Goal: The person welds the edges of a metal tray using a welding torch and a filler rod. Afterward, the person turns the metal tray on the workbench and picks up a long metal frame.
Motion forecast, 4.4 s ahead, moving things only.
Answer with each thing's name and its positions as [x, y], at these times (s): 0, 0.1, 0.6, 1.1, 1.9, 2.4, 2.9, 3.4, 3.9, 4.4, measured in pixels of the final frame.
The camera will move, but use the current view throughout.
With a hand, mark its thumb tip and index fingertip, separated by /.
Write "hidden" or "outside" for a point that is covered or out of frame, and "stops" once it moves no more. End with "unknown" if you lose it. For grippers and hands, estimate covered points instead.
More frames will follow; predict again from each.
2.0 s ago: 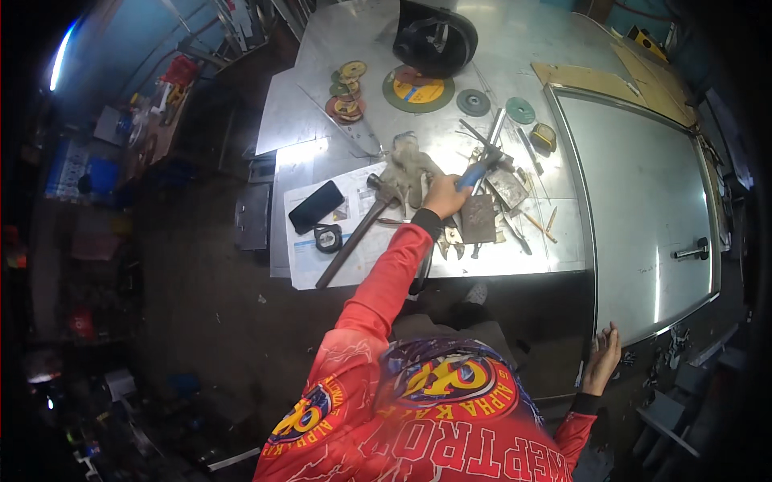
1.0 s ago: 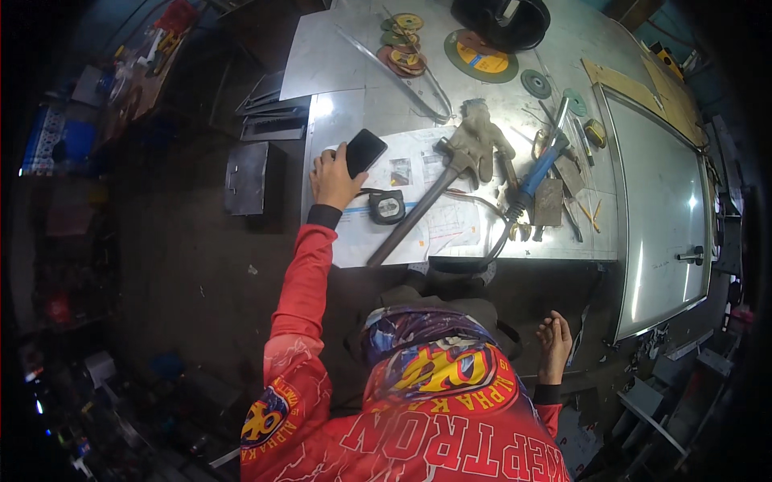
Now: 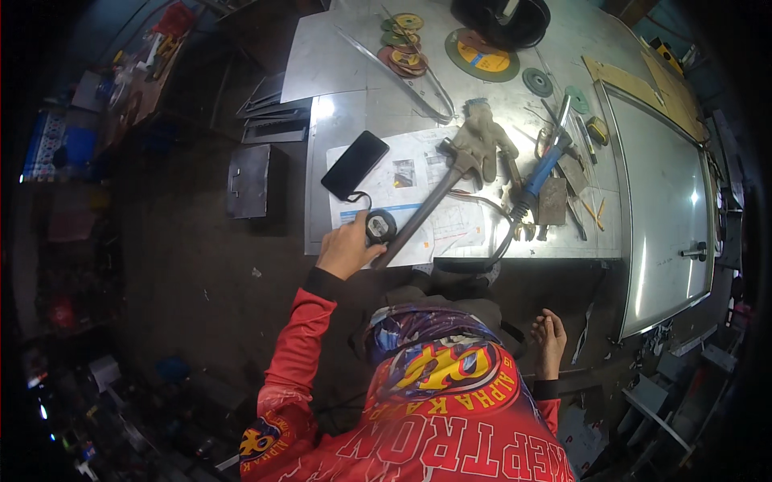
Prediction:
black smartphone: [355, 165] [355, 165] [359, 159] [351, 157] [359, 223] [349, 223] [350, 229] stops
black tape measure: [380, 227] [380, 227] [409, 194] [409, 194] [423, 181] [489, 212] [495, 219] stops
left hand: [383, 246]/[365, 211] [384, 251]/[363, 216] [361, 178]/[344, 146] [355, 178]/[333, 137] [366, 242]/[341, 204] [367, 227]/[322, 199] [311, 207]/[281, 202] [307, 205]/[309, 210] stops
right hand: [550, 317]/[544, 311] [545, 311]/[541, 304] [534, 292]/[529, 285] [533, 303]/[528, 298] [427, 194]/[418, 166] [488, 230]/[475, 221] [466, 239]/[465, 211] [457, 237]/[459, 210] stops

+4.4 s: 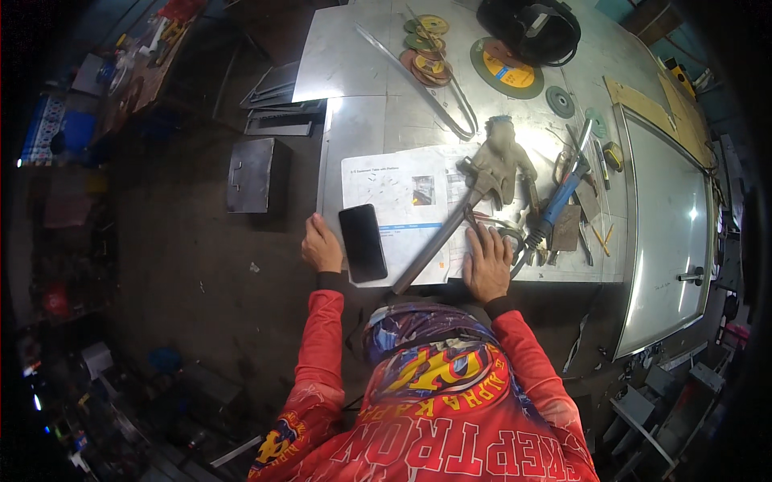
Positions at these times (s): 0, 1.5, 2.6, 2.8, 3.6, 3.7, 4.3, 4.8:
large steel tray: [667, 231] [667, 231] [667, 231] [652, 246] [646, 223] [646, 219] stops
left hand: [316, 214]/[317, 216] [370, 178]/[363, 164] [617, 265]/[625, 256] [622, 267]/[625, 259] [635, 232]/[619, 212] [630, 224]/[617, 205] [656, 283]/[654, 276] [675, 269]/[682, 256]
right hand: [469, 256]/[472, 230] [511, 330]/[513, 323] [594, 405]/[591, 404] [627, 376]/[628, 373] [607, 290]/[607, 290] [606, 280]/[605, 278] [625, 393]/[626, 389] [636, 400]/[632, 394]

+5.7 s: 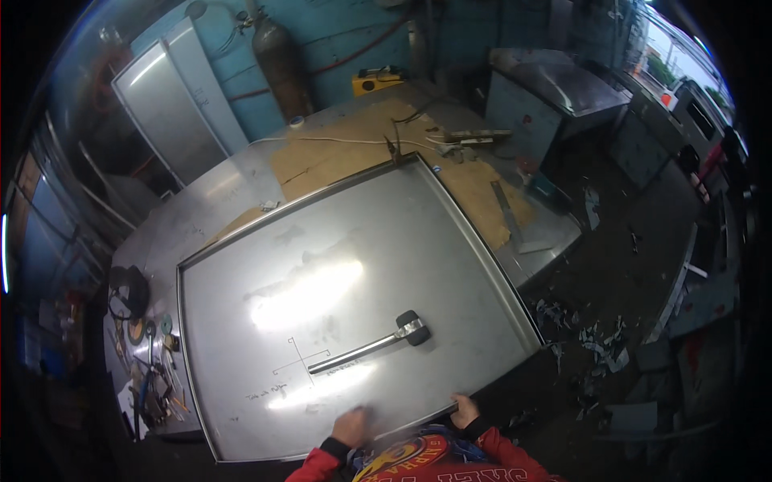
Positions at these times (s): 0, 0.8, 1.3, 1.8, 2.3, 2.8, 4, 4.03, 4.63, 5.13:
large steel tray: [344, 307] [342, 302] [343, 287] stops
welding ground clamp with cable: [394, 149] [394, 149] [394, 149] [384, 139] [324, 161] stops
left hand: [379, 416]/[370, 410] [359, 372]/[356, 371] [339, 283]/[323, 273] [341, 289]/[324, 276] [339, 288]/[324, 274] [331, 280]/[318, 271] [570, 374]/[563, 385] [570, 372]/[564, 384] [583, 273]/[576, 286] [590, 261]/[579, 270]
right hand: [453, 408]/[451, 398] [463, 383]/[461, 389] [422, 195]/[441, 181] [382, 125]/[378, 125] [316, 156]/[321, 152] [463, 316]/[460, 295] [643, 392]/[639, 388] [646, 387]/[642, 383] [625, 331]/[623, 339] [619, 267]/[621, 270]

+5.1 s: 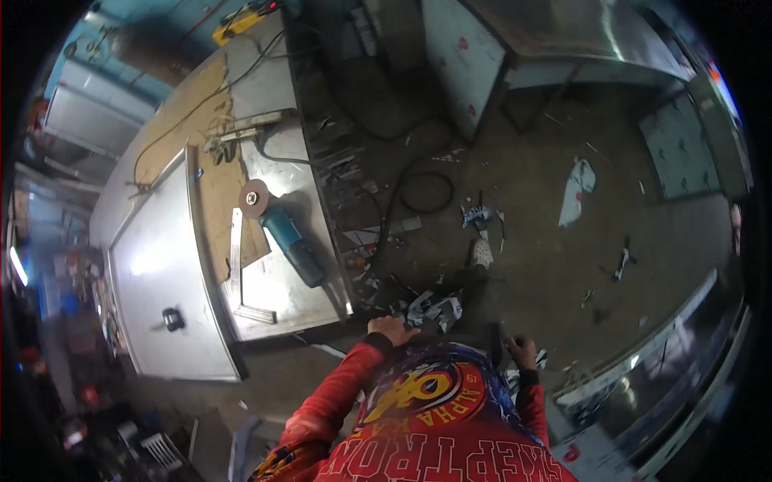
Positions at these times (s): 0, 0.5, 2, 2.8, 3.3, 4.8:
long steel bar: hidden hidden [291, 193] [402, 127] [466, 145] [719, 206]
left hand: [417, 331]/[398, 330] [456, 275]/[443, 283] [341, 187]/[334, 189] [456, 113]/[468, 125] [514, 204]/[498, 209] [674, 178]/[671, 179]
right hand: [508, 340]/[513, 341] [552, 122]/[552, 120] [412, 137]/[410, 139] [421, 105]/[425, 115] [539, 135]/[537, 146] [742, 237]/[735, 218]

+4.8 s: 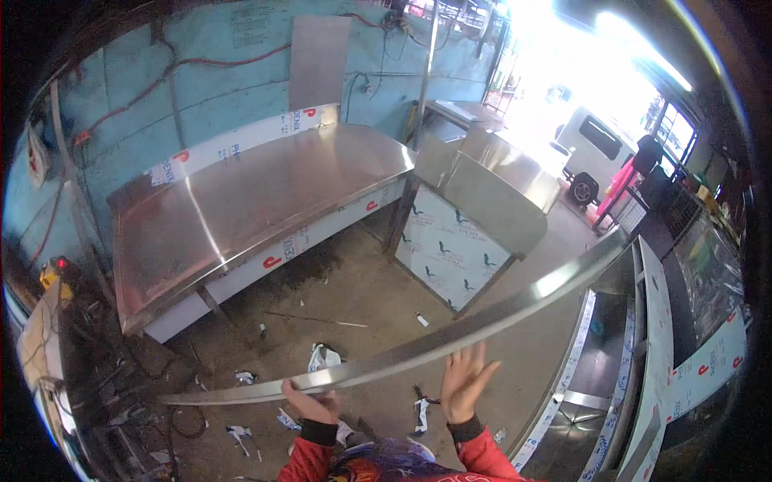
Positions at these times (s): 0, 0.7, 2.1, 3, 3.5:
long steel bar: [410, 355] [224, 340] hidden hidden hidden
left hand: [283, 380]/[296, 375] [258, 429]/[199, 378] unknown
right hand: [496, 361]/[479, 332] [406, 254]/[396, 209] [146, 474]/[166, 480] outside unknown

